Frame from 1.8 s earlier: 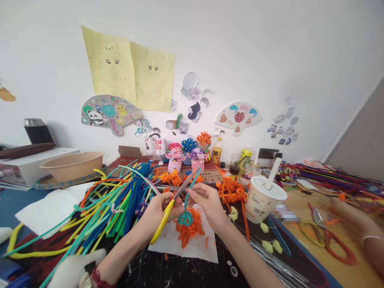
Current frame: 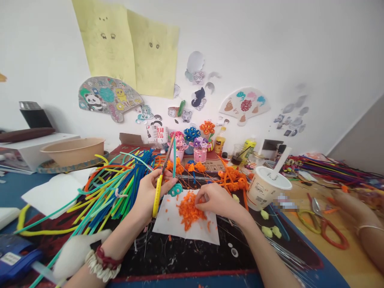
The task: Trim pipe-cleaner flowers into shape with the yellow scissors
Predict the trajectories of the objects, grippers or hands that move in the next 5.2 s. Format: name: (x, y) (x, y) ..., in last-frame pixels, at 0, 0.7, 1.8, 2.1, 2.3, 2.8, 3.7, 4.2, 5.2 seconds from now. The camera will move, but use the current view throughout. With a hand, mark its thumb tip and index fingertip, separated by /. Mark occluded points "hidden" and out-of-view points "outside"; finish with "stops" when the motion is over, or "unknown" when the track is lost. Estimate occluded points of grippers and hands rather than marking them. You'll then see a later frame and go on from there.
scissors with yellow and red handles: (161, 174) (162, 175) (164, 176) (166, 177) (168, 179) (177, 185) (170, 178) (167, 176) (162, 176)
teal pipe-cleaner flower: (175, 188) (176, 189) (176, 191) (176, 193) (177, 195) (181, 201) (178, 194) (177, 193) (181, 188)
left hand: (181, 180)/(171, 178) (182, 180)/(172, 179) (182, 183)/(174, 181) (181, 184)/(174, 182) (184, 187)/(177, 184) (187, 194)/(179, 193) (182, 187)/(176, 183) (182, 183)/(174, 182) (181, 181)/(174, 178)
right hand: (199, 206)/(196, 208) (200, 206)/(197, 208) (198, 202)/(198, 205) (201, 205)/(199, 207) (199, 206)/(198, 209) (193, 206)/(194, 208) (234, 224)/(232, 229) (236, 228)/(234, 232) (174, 199)/(172, 184)

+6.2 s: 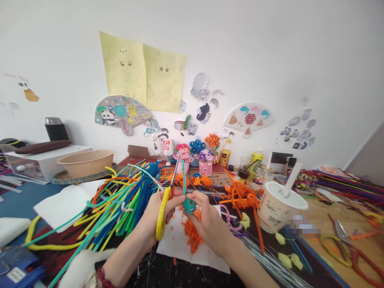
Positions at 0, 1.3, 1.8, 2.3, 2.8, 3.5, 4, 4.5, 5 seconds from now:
scissors with yellow and red handles: (170, 187) (168, 188) (164, 185) (163, 184) (167, 186) (163, 182) (166, 183) (168, 184) (169, 186)
teal pipe-cleaner flower: (188, 206) (184, 219) (181, 222) (179, 225) (183, 232) (182, 230) (183, 233) (183, 236) (188, 236)
left hand: (186, 194)/(181, 195) (188, 196)/(179, 194) (184, 191)/(178, 192) (181, 188)/(176, 191) (185, 190)/(179, 194) (181, 187)/(175, 193) (183, 189)/(176, 195) (185, 190)/(177, 197) (186, 192)/(180, 195)
right hand: (189, 212)/(187, 199) (182, 212)/(183, 216) (182, 216)/(186, 223) (177, 226)/(181, 228) (181, 219)/(184, 221) (259, 240)/(264, 255) (286, 227)/(286, 231) (297, 238)/(296, 241) (270, 216)/(267, 224)

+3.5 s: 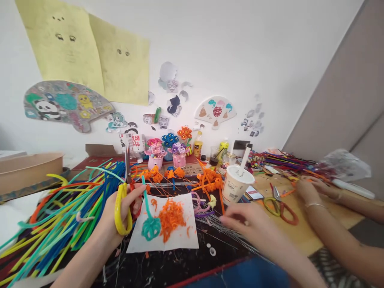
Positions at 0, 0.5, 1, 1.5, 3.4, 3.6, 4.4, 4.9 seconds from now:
scissors with yellow and red handles: (127, 183) (131, 184) (133, 185) (135, 186) (105, 188) (108, 186) (152, 197) (153, 198)
teal pipe-cleaner flower: (151, 227) (152, 230) (151, 233) (157, 231) (141, 231) (140, 236) (172, 186) (174, 186)
left hand: (148, 185)/(143, 192) (151, 187)/(144, 194) (152, 188)/(145, 196) (154, 189)/(149, 193) (133, 182)/(126, 193) (135, 181)/(131, 195) (159, 201)/(151, 205) (159, 200)/(150, 208)
right hand: (219, 218)/(223, 229) (242, 201)/(242, 205) (249, 208)/(248, 211) (227, 196)/(225, 203) (145, 242)/(135, 227) (144, 240)/(138, 227) (166, 190)/(167, 184) (169, 190)/(169, 185)

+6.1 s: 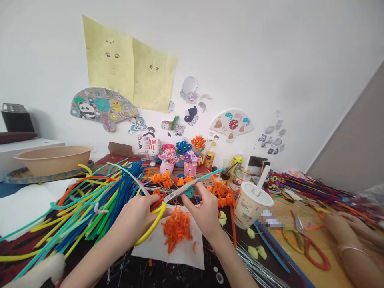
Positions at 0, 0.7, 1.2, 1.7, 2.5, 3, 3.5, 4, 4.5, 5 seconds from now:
scissors with yellow and red handles: (164, 202) (166, 202) (165, 203) (165, 204) (167, 208) (169, 208) (166, 211) stops
teal pipe-cleaner flower: (189, 191) (186, 195) (187, 195) (187, 199) (185, 203) (183, 205) (179, 209) (177, 215) (175, 216) (176, 218)
left hand: (170, 206)/(157, 216) (171, 206)/(162, 212) (170, 206)/(158, 217) (168, 211)/(160, 218) (171, 214)/(163, 220) (174, 213)/(165, 224) (172, 216)/(163, 226) (170, 219)/(161, 227) (170, 219)/(162, 226) (168, 219)/(163, 223)
right hand: (184, 196)/(185, 191) (182, 198)/(182, 193) (182, 198)/(182, 193) (195, 188)/(193, 191) (192, 190)/(191, 196) (189, 193)/(188, 198) (185, 198)/(183, 202) (189, 194)/(189, 199) (188, 196)/(186, 202) (187, 196)/(185, 204)

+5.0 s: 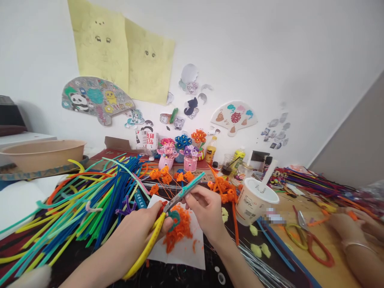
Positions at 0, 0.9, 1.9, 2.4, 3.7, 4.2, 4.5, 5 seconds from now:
teal pipe-cleaner flower: (173, 218) (171, 222) (171, 227) (171, 229) (171, 228) (173, 224) stops
right hand: (186, 194)/(183, 202) (192, 191)/(190, 198) (187, 196)/(183, 202) (187, 195)/(183, 202) (188, 197)/(185, 208) (189, 196)/(187, 206) stops

